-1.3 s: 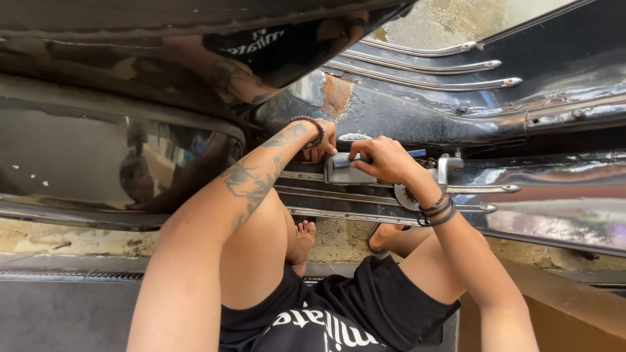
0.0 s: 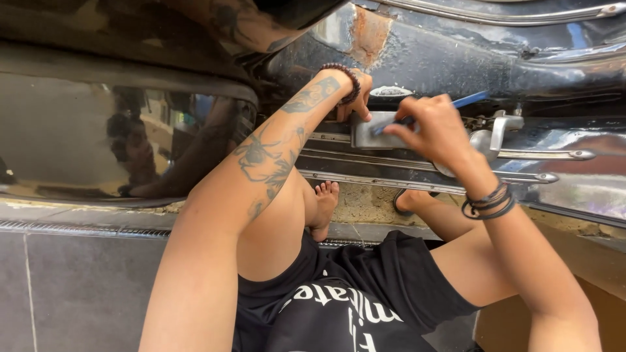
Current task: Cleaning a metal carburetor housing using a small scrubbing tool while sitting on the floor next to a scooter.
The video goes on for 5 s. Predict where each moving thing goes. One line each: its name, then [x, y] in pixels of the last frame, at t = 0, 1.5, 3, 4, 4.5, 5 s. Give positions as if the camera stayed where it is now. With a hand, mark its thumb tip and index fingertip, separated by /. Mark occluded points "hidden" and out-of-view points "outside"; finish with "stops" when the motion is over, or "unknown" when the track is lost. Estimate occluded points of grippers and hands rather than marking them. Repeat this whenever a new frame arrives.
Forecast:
small blue scrubbing brush: [430, 113] [432, 117] [412, 124] [424, 136] [387, 157] [372, 156]
left hand: [365, 119]/[354, 113] [362, 116]/[349, 111] [372, 108]/[375, 89] [358, 121]/[354, 107] stops
right hand: [388, 134]/[398, 123] [390, 132]/[406, 123] [406, 136]/[402, 113] [420, 135]/[416, 118] [384, 158]/[388, 140] [377, 157]/[381, 139]

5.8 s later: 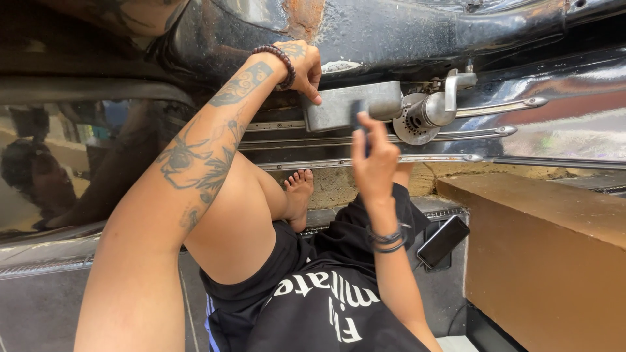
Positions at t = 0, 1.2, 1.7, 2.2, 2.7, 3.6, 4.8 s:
small blue scrubbing brush: [365, 135] [341, 143] [341, 145] [333, 147] [344, 145] [350, 137] [374, 134]
right hand: [357, 135]/[359, 117] [346, 138]/[348, 121] [346, 140]/[347, 121] [338, 146]/[337, 127] [347, 141]/[348, 122] [345, 135]/[347, 118] [369, 135]/[370, 113]

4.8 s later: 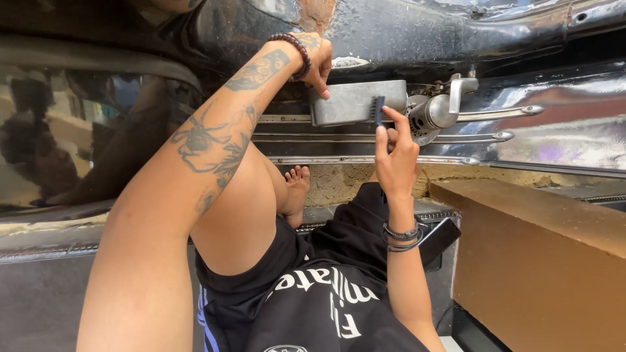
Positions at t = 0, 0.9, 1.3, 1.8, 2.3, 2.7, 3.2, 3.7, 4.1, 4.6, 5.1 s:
small blue scrubbing brush: [382, 130] [381, 130] [374, 123] [358, 125] [370, 110] [381, 99] [365, 128] [360, 128] [358, 120] [384, 81] [347, 82]
left hand: [321, 100]/[316, 87] [319, 99]/[310, 87] [320, 98]/[313, 86] [319, 99]/[312, 87] [320, 97]/[311, 86] [321, 101]/[311, 89] [320, 100]/[312, 88] [320, 99]/[312, 88] [320, 98]/[313, 86] [383, 81]/[365, 94] [370, 68]/[352, 88]
right hand: [377, 130]/[380, 109] [382, 130]/[384, 106] [372, 123]/[373, 98] [358, 128]/[355, 107] [370, 114]/[364, 94] [381, 102]/[376, 83] [364, 125]/[362, 104] [361, 126]/[358, 106] [359, 131]/[360, 101] [360, 120]/[413, 82] [455, 193]/[444, 175]

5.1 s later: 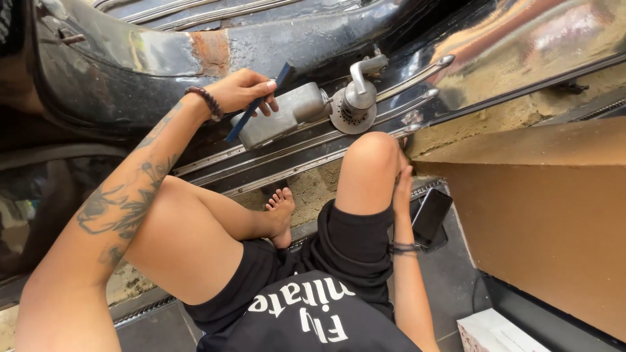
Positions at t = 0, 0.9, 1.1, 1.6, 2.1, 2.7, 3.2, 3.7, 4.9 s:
small blue scrubbing brush: [258, 102] [265, 114] [265, 112] [294, 96] [344, 91] [294, 109] [301, 101] [323, 81] [335, 87]
left hand: [272, 83]/[266, 105] [277, 100]/[274, 111] [276, 100]/[274, 111] [290, 85]/[290, 94] [270, 111]/[269, 102] [266, 120]/[263, 114] [267, 118]/[263, 117] [275, 113]/[269, 113] [276, 117]/[270, 112]
right hand: [406, 165]/[396, 151] [513, 127]/[471, 108] [349, 103]/[331, 103] [287, 114]/[299, 94] [329, 97]/[327, 87] [274, 123]/[289, 114] [281, 124]/[294, 113] [297, 107]/[311, 93] [309, 111]/[323, 100]

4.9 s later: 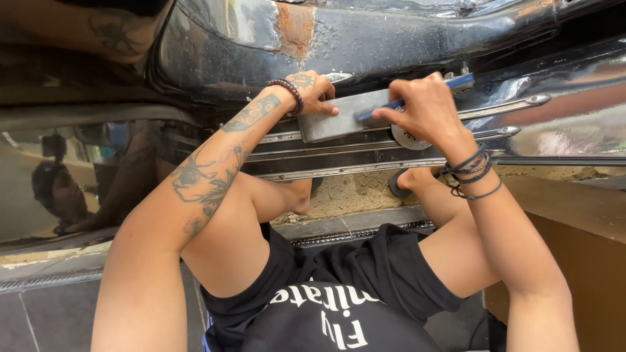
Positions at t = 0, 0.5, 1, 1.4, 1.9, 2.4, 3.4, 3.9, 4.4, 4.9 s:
small blue scrubbing brush: [411, 100] [404, 94] [411, 89] [407, 90] [410, 92] [415, 94] [386, 120] [398, 109] [457, 79] [504, 93]
left hand: [337, 113]/[330, 105] [334, 110]/[330, 107] [335, 110]/[331, 105] [335, 110]/[331, 105] [334, 110]/[329, 104] [333, 110]/[328, 106] [334, 111]/[326, 109] [328, 107]/[322, 109] [332, 108]/[330, 99] [432, 136]/[434, 70]
right hand: [376, 117]/[394, 110] [367, 113]/[387, 104] [369, 111]/[389, 101] [367, 113]/[387, 102] [371, 117]/[392, 106] [374, 99]/[383, 86] [358, 124]/[359, 112] [361, 118]/[362, 106] [429, 76]/[433, 60] [489, 89]/[504, 60]

